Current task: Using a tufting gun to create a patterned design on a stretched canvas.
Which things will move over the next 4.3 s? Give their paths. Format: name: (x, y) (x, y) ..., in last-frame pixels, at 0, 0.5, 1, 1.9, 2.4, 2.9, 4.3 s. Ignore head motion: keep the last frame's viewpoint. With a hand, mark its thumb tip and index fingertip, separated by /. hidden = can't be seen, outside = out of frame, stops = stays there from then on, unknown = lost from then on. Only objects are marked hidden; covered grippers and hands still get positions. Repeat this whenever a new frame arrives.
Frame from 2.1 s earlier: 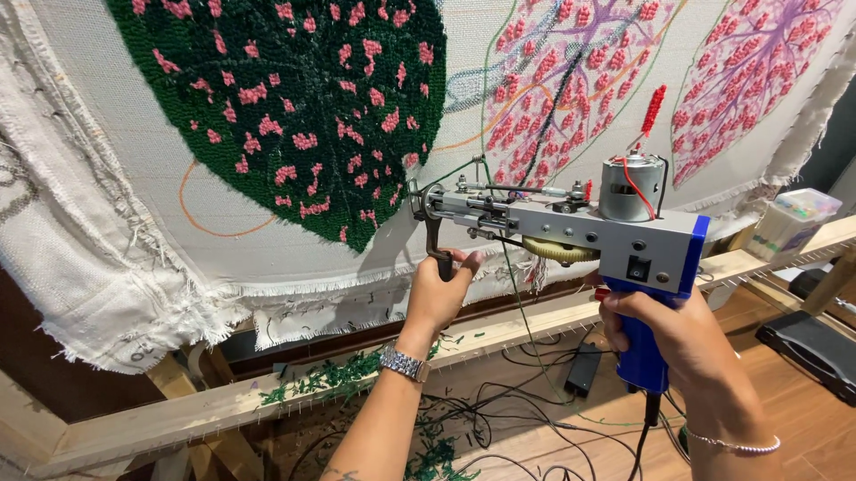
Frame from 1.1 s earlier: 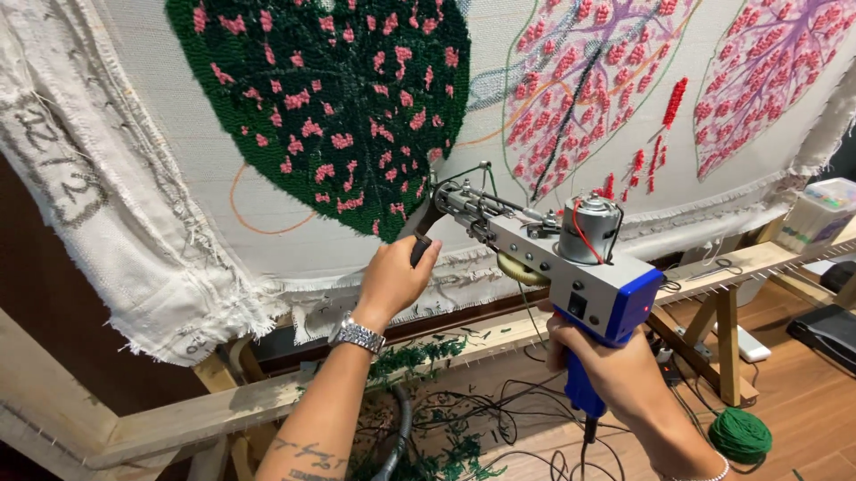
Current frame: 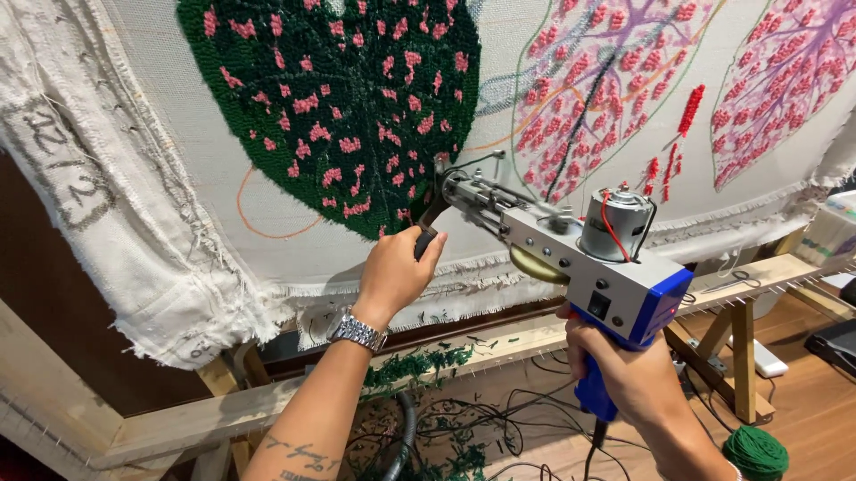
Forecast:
blue and silver tufting gun: (586, 267) (589, 265) (569, 263) (616, 246) (693, 229) (726, 225) (636, 229)
left hand: (444, 237)/(424, 259) (446, 233)/(430, 254) (449, 232)/(444, 244) (471, 230)/(464, 248) (541, 248)/(552, 250) (551, 251)/(565, 247) (525, 253)/(521, 260)
right hand: (573, 330)/(568, 316) (580, 322)/(572, 301) (583, 324)/(596, 287) (621, 313)/(619, 288) (697, 308)/(682, 283) (743, 299)/(712, 283) (646, 294)/(629, 274)

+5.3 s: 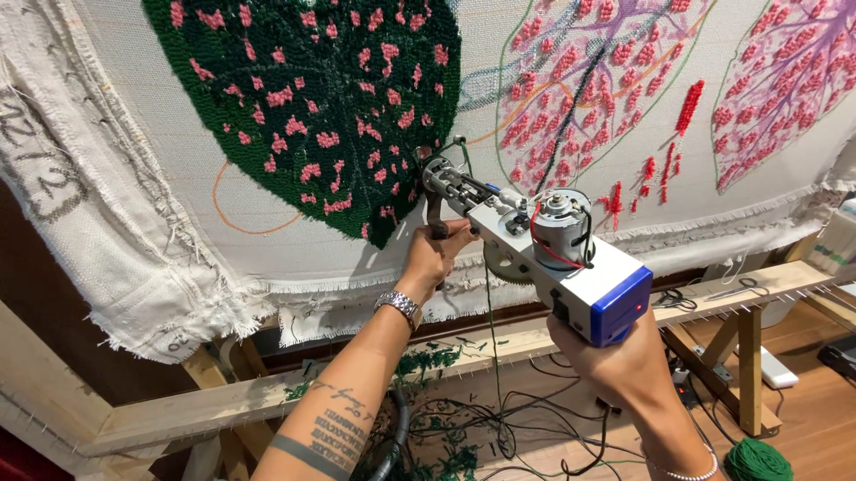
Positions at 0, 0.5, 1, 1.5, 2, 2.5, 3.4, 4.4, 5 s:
blue and silver tufting gun: (546, 257) (552, 250) (597, 246) (684, 230) (729, 227) (737, 225) (719, 238) (668, 237) (634, 236)
left hand: (477, 231)/(474, 225) (473, 226)/(469, 218) (489, 221)/(492, 220) (530, 244)/(541, 247) (494, 225)/(479, 227) (426, 179)/(419, 175) (437, 202)/(435, 203) (536, 263)/(544, 265) (524, 249)/(528, 253)
right hand: (551, 326)/(564, 286) (550, 321)/(564, 292) (595, 315)/(603, 295) (700, 313)/(676, 277) (740, 322)/(697, 280) (750, 320)/(710, 277) (733, 332)/(698, 286) (697, 334)/(669, 292) (648, 318)/(643, 287)

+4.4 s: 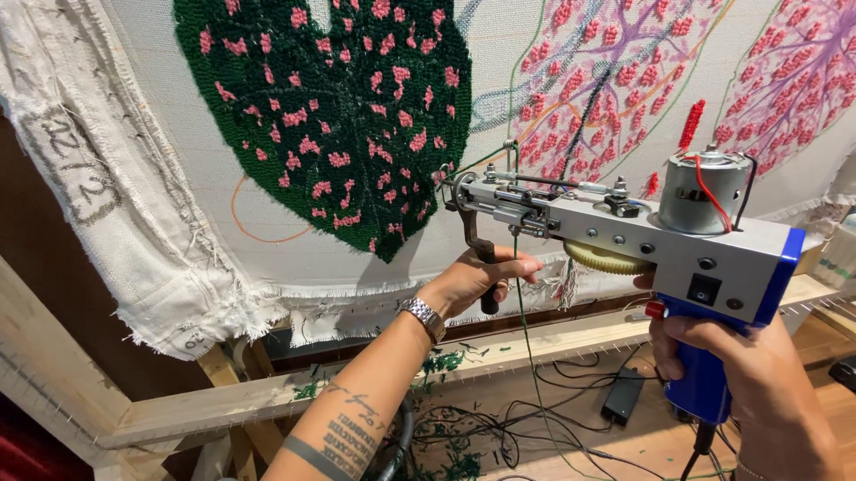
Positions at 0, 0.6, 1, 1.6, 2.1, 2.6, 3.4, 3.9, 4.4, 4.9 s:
blue and silver tufting gun: (651, 243) (621, 242) (564, 249) (548, 254) (572, 251) (660, 241) (728, 248) (770, 261) (782, 261) (788, 254)
left hand: (530, 266)/(539, 269) (520, 253)/(525, 258) (492, 234)/(493, 252) (474, 226)/(480, 240) (482, 223)/(488, 225) (530, 257)/(543, 252) (556, 257)/(577, 232) (585, 310)/(596, 312) (592, 308)/(599, 316) (586, 299)/(595, 308)
right hand: (677, 332)/(653, 294) (631, 316)/(627, 288) (564, 314)/(568, 297) (541, 320)/(540, 304) (559, 312)/(558, 291) (676, 324)/(654, 289) unknown

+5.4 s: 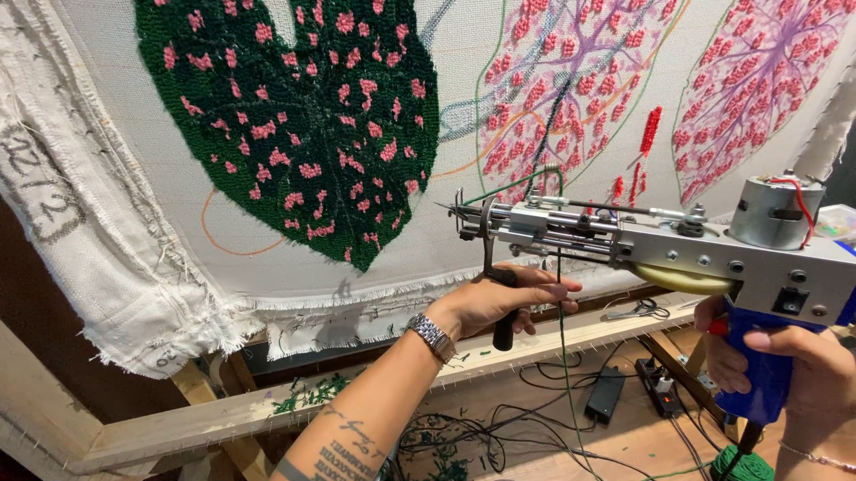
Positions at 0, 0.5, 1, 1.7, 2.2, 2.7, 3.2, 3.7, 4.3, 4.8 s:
blue and silver tufting gun: (722, 257) (710, 255) (659, 278) (625, 260) (614, 257) (595, 252) (569, 248) (521, 262) (528, 260) (580, 256)
left hand: (553, 297)/(575, 293) (550, 286)/(566, 286) (496, 279)/(520, 287) (461, 266)/(475, 260) (459, 269)/(459, 284) (450, 264)/(450, 278) (449, 266)/(447, 266) (420, 264)/(427, 257) (413, 258)/(419, 248) (447, 262)/(451, 260)
right hand: (756, 343)/(701, 307) (756, 335)/(699, 287) (679, 355)/(672, 320) (632, 328)/(632, 325) (621, 320)/(615, 312) (594, 312)/(595, 311) (560, 302)/(568, 307) (484, 313)/(496, 304) (495, 309)/(507, 312) (562, 318)/(569, 307)

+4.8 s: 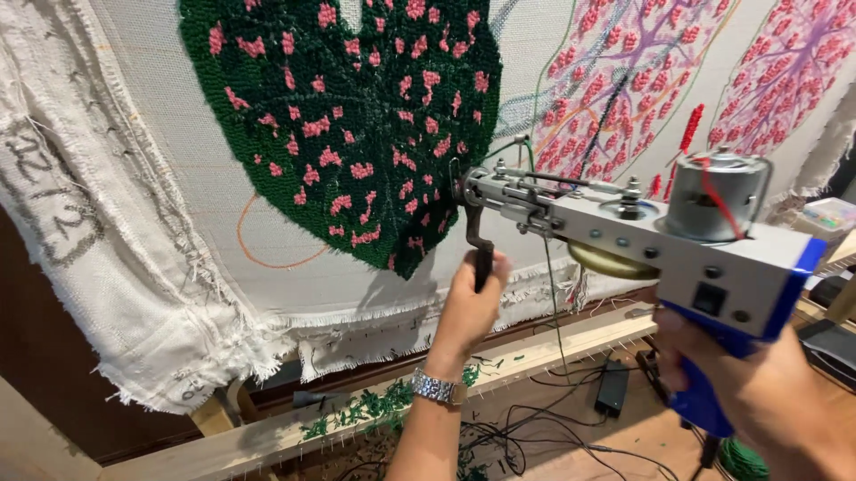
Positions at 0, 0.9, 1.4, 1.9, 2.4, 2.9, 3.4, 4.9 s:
blue and silver tufting gun: (669, 254) (767, 233) (768, 220) (780, 217) (789, 234) (784, 241) (770, 249) (768, 241)
left hand: (502, 261)/(501, 258) (576, 272)/(589, 282) (547, 249)/(542, 257) (458, 189)/(452, 186) (454, 197)/(448, 192) (450, 193)/(445, 191) (458, 192)/(451, 189) (446, 210)/(440, 198)
right hand: (662, 322)/(660, 308) (835, 313)/(771, 301) (821, 331)/(792, 355) (832, 306)/(777, 301) (817, 313)/(766, 302) (810, 318)/(761, 304) (793, 325)/(753, 304) (793, 314)/(746, 299)

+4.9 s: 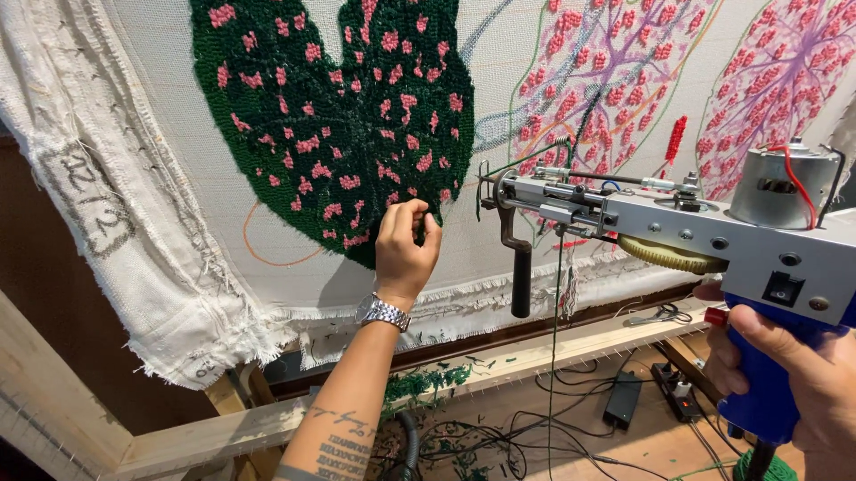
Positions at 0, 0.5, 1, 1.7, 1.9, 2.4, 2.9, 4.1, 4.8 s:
blue and silver tufting gun: (720, 244) (723, 244) (714, 247) (697, 252) (699, 253) (697, 251) (672, 242) (619, 246) (593, 247)
left hand: (428, 215)/(423, 205) (423, 210)/(419, 209) (447, 243)/(451, 240) (534, 288)/(545, 293) (536, 299)/(540, 308) (535, 285)/(540, 298) (528, 261)/(511, 260) (477, 255)/(479, 263) (460, 244)/(461, 250)
right hand: (737, 312)/(706, 300) (736, 315)/(710, 298) (735, 314)/(704, 304) (727, 315)/(685, 305) (728, 315)/(693, 308) (720, 314)/(699, 316) (692, 302)/(668, 298) (611, 302)/(623, 300) (580, 298)/(585, 297)

